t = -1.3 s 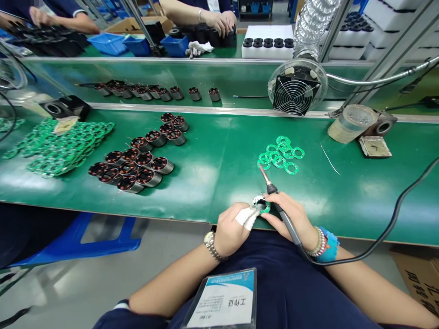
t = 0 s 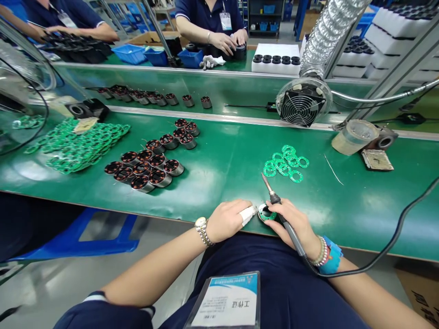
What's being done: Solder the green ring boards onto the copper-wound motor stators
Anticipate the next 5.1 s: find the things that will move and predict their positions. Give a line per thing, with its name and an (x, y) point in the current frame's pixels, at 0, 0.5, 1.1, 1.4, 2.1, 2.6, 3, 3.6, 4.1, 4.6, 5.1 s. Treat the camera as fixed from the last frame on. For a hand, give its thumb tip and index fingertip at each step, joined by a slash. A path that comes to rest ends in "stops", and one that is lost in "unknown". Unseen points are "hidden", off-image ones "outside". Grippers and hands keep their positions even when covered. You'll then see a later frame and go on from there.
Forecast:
soldering iron: (283, 215) (282, 215) (283, 214) (285, 208) (288, 214) (288, 215) (288, 214) (288, 216) (364, 164) (317, 164) (313, 166)
motor stator with green ring board: (266, 213) (267, 212) (267, 213) (269, 211) (271, 212) (271, 212) (271, 212) (271, 212) (270, 199) (256, 68) (220, 111)
left hand: (251, 216)/(255, 213) (259, 210)/(256, 216) (266, 210)/(258, 206) (260, 207)/(261, 209) (257, 216)/(260, 211) (264, 214)/(261, 217) (263, 213)/(261, 213) (254, 226)/(267, 214) (274, 214)/(273, 197) (258, 111)/(249, 104) (204, 131)/(193, 125)
right hand: (269, 222)/(266, 212) (269, 221)/(266, 212) (268, 222)/(266, 213) (274, 221)/(271, 205) (273, 221)/(272, 209) (273, 221)/(272, 209) (274, 221)/(272, 210) (272, 221)/(271, 211) (353, 153)/(353, 150) (304, 165)/(306, 156) (302, 165)/(303, 157)

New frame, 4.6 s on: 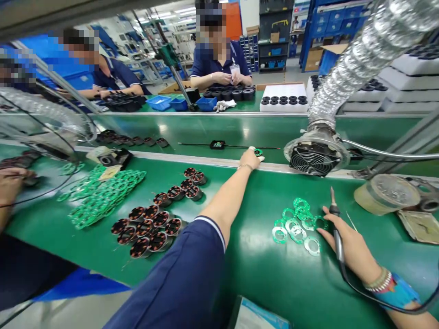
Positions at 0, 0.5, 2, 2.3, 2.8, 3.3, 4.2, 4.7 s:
soldering iron: (338, 233) (333, 232) outside outside outside outside outside outside
motor stator with green ring board: (258, 154) (213, 221) stops
copper-wound motor stator: hidden hidden (256, 318) (268, 328) (266, 292) stops
green ring board: (322, 224) (321, 219) hidden hidden (295, 293) stops
cluster of three copper-wound stators: (193, 181) (195, 183) (212, 210) stops
left hand: (265, 158)/(256, 150) (210, 182)/(201, 173) outside/(261, 306) outside/(278, 320) (266, 308)/(272, 283) (268, 308)/(275, 282) stops
right hand: (321, 231)/(322, 218) (318, 229)/(318, 218) (283, 320)/(281, 303) (288, 323)/(276, 312) outside/(332, 327) outside/(324, 318) stops

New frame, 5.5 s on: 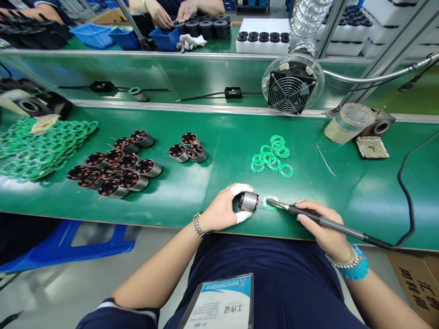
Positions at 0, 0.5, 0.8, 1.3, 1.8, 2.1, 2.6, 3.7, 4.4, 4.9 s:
soldering iron: (316, 218) (321, 218) (312, 217) (297, 206) (293, 201) (276, 201) (273, 204) (285, 201) (284, 211) (274, 208)
copper-wound motor stator: (248, 202) (248, 202) (256, 206) (254, 207) (255, 207) (255, 207) (254, 209) (255, 210) (256, 212) (253, 210)
green ring board: (270, 203) (270, 203) (286, 206) (278, 207) (272, 205) (261, 199) (258, 206) (251, 208) (256, 208) (256, 207)
left hand: (249, 212)/(253, 193) (248, 213)/(253, 193) (258, 219)/(260, 197) (261, 219)/(254, 197) (261, 221)/(255, 198) (260, 220)/(255, 199) (258, 222)/(253, 199) (254, 219)/(254, 198) (258, 226)/(253, 196) (235, 210)/(240, 210)
right hand: (299, 215)/(295, 209) (302, 213)/(298, 204) (294, 213)/(289, 204) (271, 217)/(278, 193) (277, 216)/(275, 192) (254, 212)/(259, 191) (253, 221)/(253, 196) (268, 203)/(267, 185) (267, 212)/(263, 197) (260, 217)/(256, 201)

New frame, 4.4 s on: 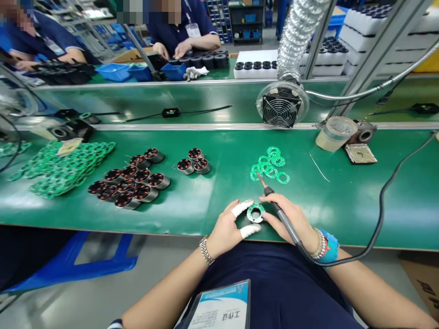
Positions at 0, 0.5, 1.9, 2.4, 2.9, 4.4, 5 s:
soldering iron: (280, 212) (271, 210) (258, 216) (288, 225) (284, 226) (263, 215) (288, 226)
copper-wound motor stator: (255, 215) (252, 213) (246, 214) (249, 213) (250, 213) (247, 216) (253, 216)
left hand: (257, 228)/(253, 201) (236, 214)/(241, 214) (246, 213)/(242, 215) (244, 216)/(242, 214) (244, 216)/(242, 214) (249, 223)/(248, 219) (249, 220)/(245, 218)
right hand: (264, 214)/(260, 200) (258, 220)/(254, 205) (250, 214)/(241, 209) (273, 223)/(263, 220) (271, 224)/(260, 221) (252, 217)/(246, 206) (273, 224)/(265, 215)

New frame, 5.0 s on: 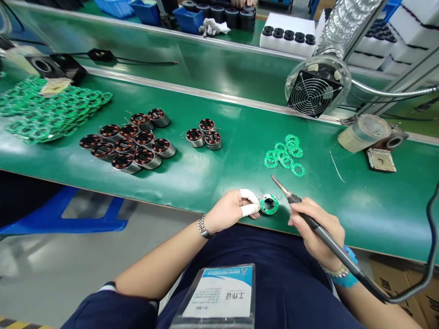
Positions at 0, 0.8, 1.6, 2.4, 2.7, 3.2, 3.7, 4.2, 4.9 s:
soldering iron: (313, 224) (318, 237) (289, 209) (292, 210) (292, 209) (293, 211) (285, 214) (329, 241) (326, 245)
left hand: (264, 210)/(258, 206) (262, 212)/(257, 209) (263, 212)/(257, 207) (253, 215)/(255, 211) (258, 205)/(263, 206) (268, 211)/(266, 211) (268, 213)/(264, 211) stops
right hand: (293, 219)/(290, 208) (298, 232)/(289, 226) (273, 214)/(269, 199) (272, 213)/(275, 197) (271, 213)/(275, 196) (273, 214)/(277, 197) (273, 211)/(267, 203) (306, 233)/(299, 224) (301, 236)/(291, 230)

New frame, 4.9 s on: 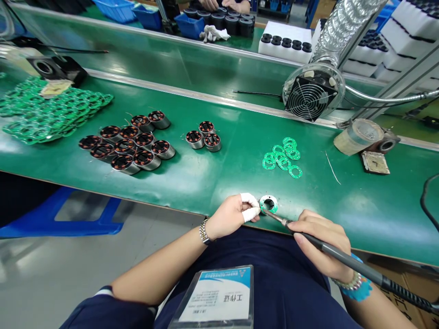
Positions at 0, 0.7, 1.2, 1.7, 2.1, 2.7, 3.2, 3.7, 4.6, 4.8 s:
soldering iron: (321, 244) (385, 162) (291, 207) (289, 209) stops
left hand: (262, 214)/(259, 211) (265, 213)/(259, 214) (265, 209)/(260, 208) (258, 207)/(258, 214) (252, 209)/(257, 205) (254, 209)/(258, 207) (256, 212)/(261, 207) (251, 199)/(258, 195) (251, 206)/(255, 203) (255, 206)/(255, 208)
right hand: (298, 236)/(287, 229) (374, 151)/(377, 144) (271, 211)/(273, 194) (270, 210)/(273, 198) (270, 210)/(272, 198) (270, 211)/(271, 199) (269, 210)/(269, 198) (269, 210)/(270, 197) (270, 213)/(271, 201) (270, 213)/(271, 202)

